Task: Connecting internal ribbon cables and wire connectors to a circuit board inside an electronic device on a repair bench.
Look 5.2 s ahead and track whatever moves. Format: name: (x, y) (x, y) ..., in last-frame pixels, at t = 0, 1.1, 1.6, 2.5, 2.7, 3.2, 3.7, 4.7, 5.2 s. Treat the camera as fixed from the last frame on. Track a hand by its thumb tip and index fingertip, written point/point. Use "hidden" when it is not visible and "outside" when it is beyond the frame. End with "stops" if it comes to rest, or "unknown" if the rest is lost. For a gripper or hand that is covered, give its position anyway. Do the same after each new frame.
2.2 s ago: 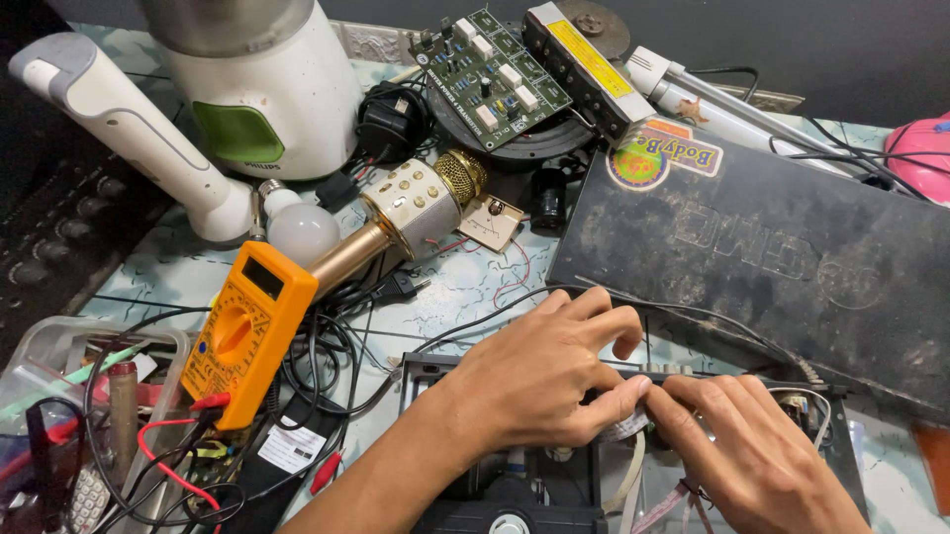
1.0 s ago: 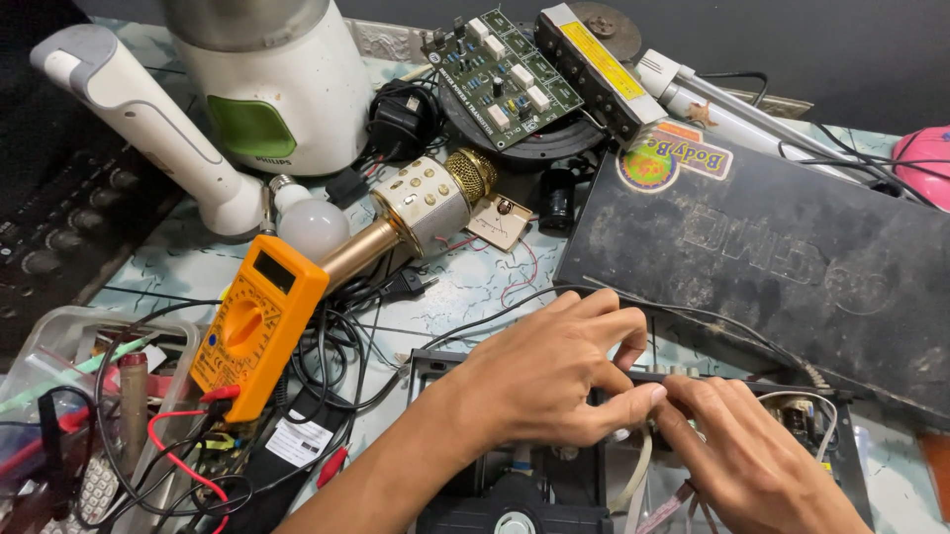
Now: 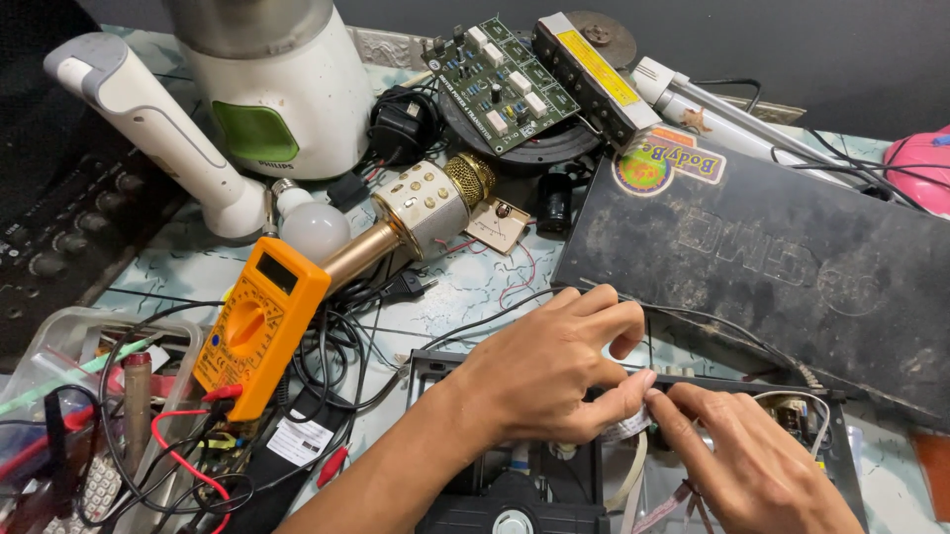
left hand: (654, 387)/(613, 398) (656, 395)/(614, 396) (659, 397)/(612, 396) (659, 402)/(614, 398) (659, 405)/(610, 399) (663, 404)/(604, 403) (665, 409)/(612, 398) (657, 404)/(593, 401) (658, 407)/(614, 397)
right hand: (685, 435)/(657, 387) (659, 429)/(650, 398) (657, 426)/(647, 402) (653, 431)/(651, 404) (655, 429)/(653, 406) (653, 428)/(652, 406) (655, 426)/(656, 407) (656, 426)/(652, 399) (665, 425)/(654, 396)

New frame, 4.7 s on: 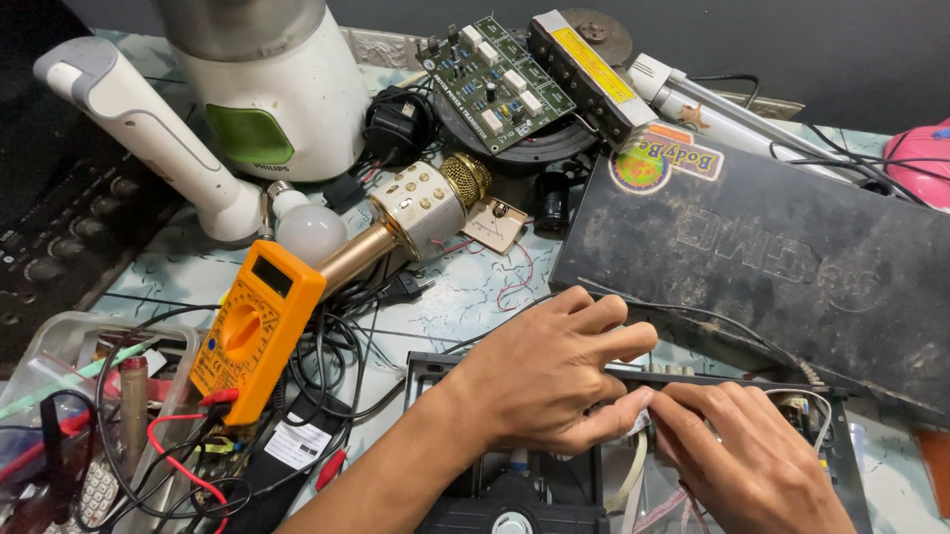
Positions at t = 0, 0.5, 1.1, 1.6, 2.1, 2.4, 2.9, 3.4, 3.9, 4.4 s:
left hand: (656, 404)/(592, 402) (658, 408)/(613, 397) (660, 417)/(606, 414) (648, 410)/(607, 409) stops
right hand: (656, 426)/(652, 399) (666, 424)/(654, 396) (663, 427)/(648, 393) (694, 437)/(646, 390) (677, 425)/(648, 398) (674, 425)/(653, 405) (681, 427)/(665, 421) (680, 425)/(658, 410) (684, 420)/(662, 417) (672, 416)/(666, 422)

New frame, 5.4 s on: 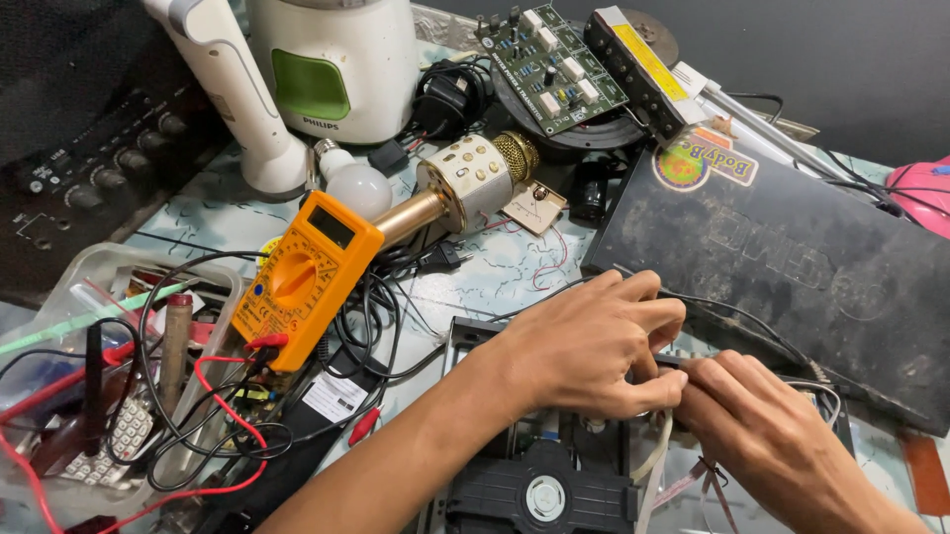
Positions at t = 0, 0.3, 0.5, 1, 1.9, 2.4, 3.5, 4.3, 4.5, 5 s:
pink and white wire bundle with white connector: (705, 469) (706, 468) (704, 467) (704, 468) (700, 470) (710, 466) (725, 469) (723, 469) (726, 464) (723, 461)
left hand: (684, 386)/(642, 390) (684, 386)/(644, 391) (686, 388)/(639, 391) (685, 387)/(646, 389) (686, 388)/(645, 390) (688, 386)/(639, 390) (690, 389)/(641, 392) (689, 412)/(639, 396) (674, 436)/(630, 405) (670, 452)/(634, 413)
right hand: (684, 400)/(686, 408) (685, 400)/(685, 411) (680, 403)/(680, 402) (681, 400)/(677, 407) (680, 400)/(683, 411) (688, 400)/(694, 390) (724, 414)/(708, 402) (716, 406)/(728, 375) (719, 394)/(705, 370) (701, 415)/(673, 388)

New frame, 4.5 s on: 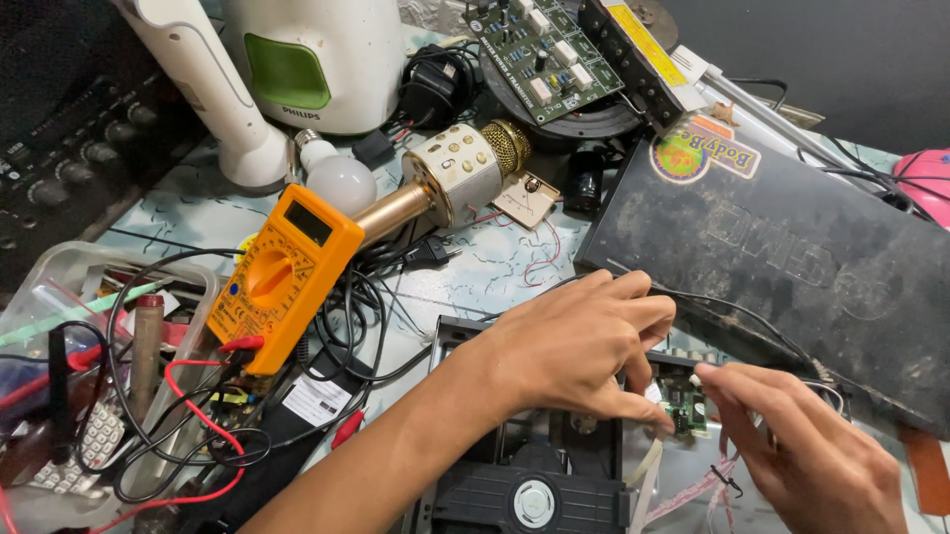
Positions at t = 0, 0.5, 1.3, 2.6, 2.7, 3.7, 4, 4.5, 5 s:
pink and white wire bundle with white connector: (723, 467) (719, 465) (735, 481) (719, 479) (720, 478) (702, 488) (691, 493) (686, 495) (672, 500)
right hand: (717, 394)/(703, 369) (697, 416)/(669, 388) (751, 405)/(749, 378) (714, 426)/(706, 402) (713, 426)/(705, 402) (665, 421)/(667, 409) (681, 437)/(674, 435) (680, 439)/(679, 434) (680, 429)/(673, 428)

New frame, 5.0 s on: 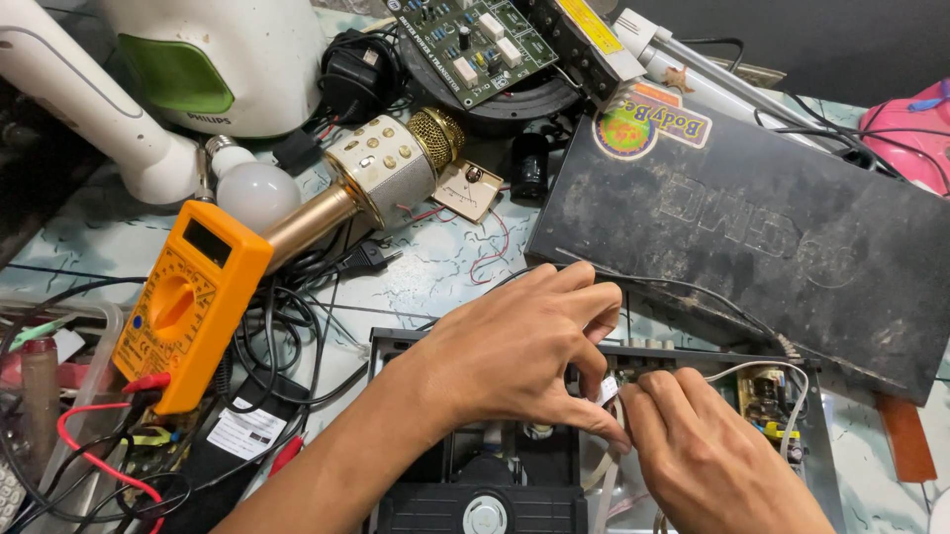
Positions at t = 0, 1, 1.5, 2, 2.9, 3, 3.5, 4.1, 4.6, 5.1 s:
pink and white wire bundle with white connector: (641, 497) (663, 485) (651, 493) (655, 490) (662, 486) (661, 486) (654, 490) (653, 488) (661, 484) (663, 475)
left hand: (619, 447)/(579, 405) (638, 405)/(580, 395) (645, 368)/(599, 385) (641, 353)/(602, 373) (641, 355)/(607, 379) (644, 353)/(604, 379) (642, 358)/(598, 380) (644, 358)/(599, 379) (648, 360)/(604, 377) (650, 364)/(599, 382)
right hand: (646, 421)/(640, 420) (640, 423)/(627, 405) (653, 426)/(642, 417) (655, 420)/(645, 421) (631, 406)/(634, 404) (631, 408)/(634, 403) (628, 417)/(642, 422) (642, 423)/(638, 423) (628, 420)/(620, 410) (632, 410)/(632, 403)

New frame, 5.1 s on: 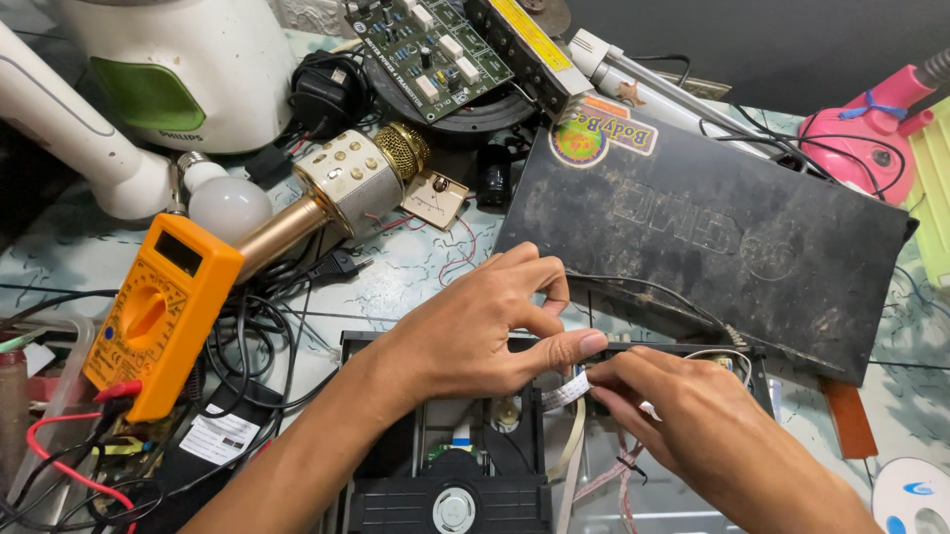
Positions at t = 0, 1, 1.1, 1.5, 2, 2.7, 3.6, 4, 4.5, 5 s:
right hand: (595, 401)/(596, 395) (607, 400)/(601, 394) (606, 401)/(603, 396) (622, 410)/(591, 402) (600, 394)/(607, 377) (601, 406)/(586, 387) (591, 404)/(585, 374) (593, 409)/(577, 367) (600, 394)/(609, 376) (674, 376)/(670, 322)

